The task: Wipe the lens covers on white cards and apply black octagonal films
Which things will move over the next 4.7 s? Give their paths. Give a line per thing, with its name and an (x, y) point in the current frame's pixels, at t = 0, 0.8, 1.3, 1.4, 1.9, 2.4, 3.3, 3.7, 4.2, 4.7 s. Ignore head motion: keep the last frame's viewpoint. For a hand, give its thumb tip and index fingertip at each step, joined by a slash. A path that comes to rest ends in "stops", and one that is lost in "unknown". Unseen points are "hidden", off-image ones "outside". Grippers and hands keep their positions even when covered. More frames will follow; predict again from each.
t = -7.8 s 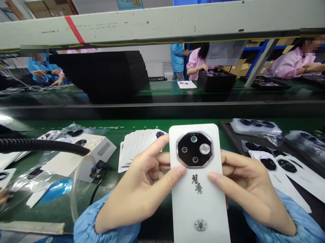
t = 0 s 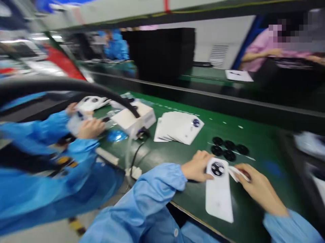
white phone back card with octagonal lens cover: (219, 189) (259, 221) (259, 221) (259, 221) (259, 221) (230, 190) (209, 169) (206, 167) (207, 168) (212, 166)
small white wiping cloth: (236, 173) (246, 189) (256, 202) (253, 203) (254, 205) (255, 178) (222, 174) (221, 173) (224, 168) (239, 179)
left hand: (217, 181)/(218, 160) (249, 188)/(237, 186) (246, 187)/(237, 192) (247, 186)/(239, 189) (263, 216)/(251, 204) (225, 185)/(225, 166) (219, 185)/(218, 159) (220, 183)/(216, 155) (218, 183)/(216, 155) (217, 182)/(216, 157)
right hand: (236, 170)/(235, 172) (254, 194)/(247, 188) (276, 199)/(262, 208) (272, 202)/(255, 207) (255, 206)/(246, 198) (252, 177)/(245, 178) (224, 177)/(217, 176) (223, 175)/(214, 172) (227, 172)/(216, 169) (240, 182)/(231, 179)

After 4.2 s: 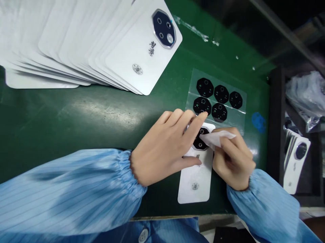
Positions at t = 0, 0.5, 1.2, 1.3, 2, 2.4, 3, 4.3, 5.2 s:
white phone back card with octagonal lens cover: (197, 163) (207, 153) (207, 151) (208, 151) (217, 147) (215, 145) (208, 146) (208, 155) (210, 157)
small white wiping cloth: (215, 138) (231, 150) (211, 152) (211, 152) (250, 135) (247, 135) (217, 149) (216, 140) (222, 137)
right hand: (217, 142)/(203, 142) (229, 151)/(221, 152) (218, 153)/(207, 158) (217, 152)/(207, 158) (242, 136)/(241, 134) (239, 137)/(240, 134) (220, 152)/(210, 157) (219, 143)/(206, 141) (221, 139)/(213, 141)

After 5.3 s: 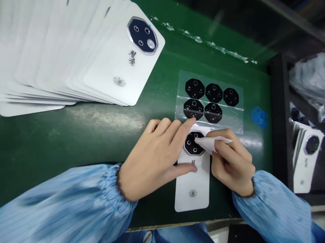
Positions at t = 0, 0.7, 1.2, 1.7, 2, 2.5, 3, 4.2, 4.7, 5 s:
small white wiping cloth: (210, 143) (199, 146) (201, 146) (198, 147) (198, 147) (198, 147) (230, 136) (202, 148) (198, 149) (198, 149)
right hand: (213, 145)/(202, 148) (209, 148)/(194, 150) (209, 149)/(195, 150) (208, 151)/(194, 151) (208, 151)/(193, 151) (209, 149)/(194, 151) (225, 138)/(217, 133) (206, 150)/(201, 157) (204, 152)/(193, 150) (210, 147)/(195, 152)

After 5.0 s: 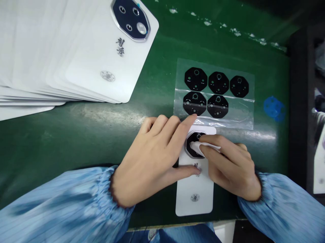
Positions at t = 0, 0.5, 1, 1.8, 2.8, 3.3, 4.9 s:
white phone back card with octagonal lens cover: (196, 170) (196, 169) (195, 170) (195, 170) (197, 168) (199, 166) (200, 162)
small white wiping cloth: (201, 148) (210, 145) (201, 147) (201, 148) (238, 140) (232, 143) hidden
left hand: (201, 167)/(193, 117) (202, 168)/(194, 116) (200, 167)/(194, 118) (198, 163)/(199, 115) (196, 164)/(197, 116) (200, 166)/(200, 118) (197, 164)/(196, 117)
right hand: (214, 146)/(197, 152) (215, 148)/(204, 151) (214, 149)/(197, 153) (212, 150)/(199, 154) (233, 144)/(230, 140) (230, 144)/(223, 149) unknown

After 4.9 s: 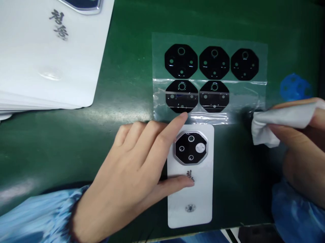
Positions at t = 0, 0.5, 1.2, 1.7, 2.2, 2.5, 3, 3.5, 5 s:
white phone back card with octagonal lens cover: (190, 175) (190, 173) (193, 175) (195, 195) hidden hidden hidden hidden hidden
left hand: (190, 173)/(183, 115) (190, 171)/(182, 116) (193, 174)/(184, 115) (190, 184)/(186, 126) unknown

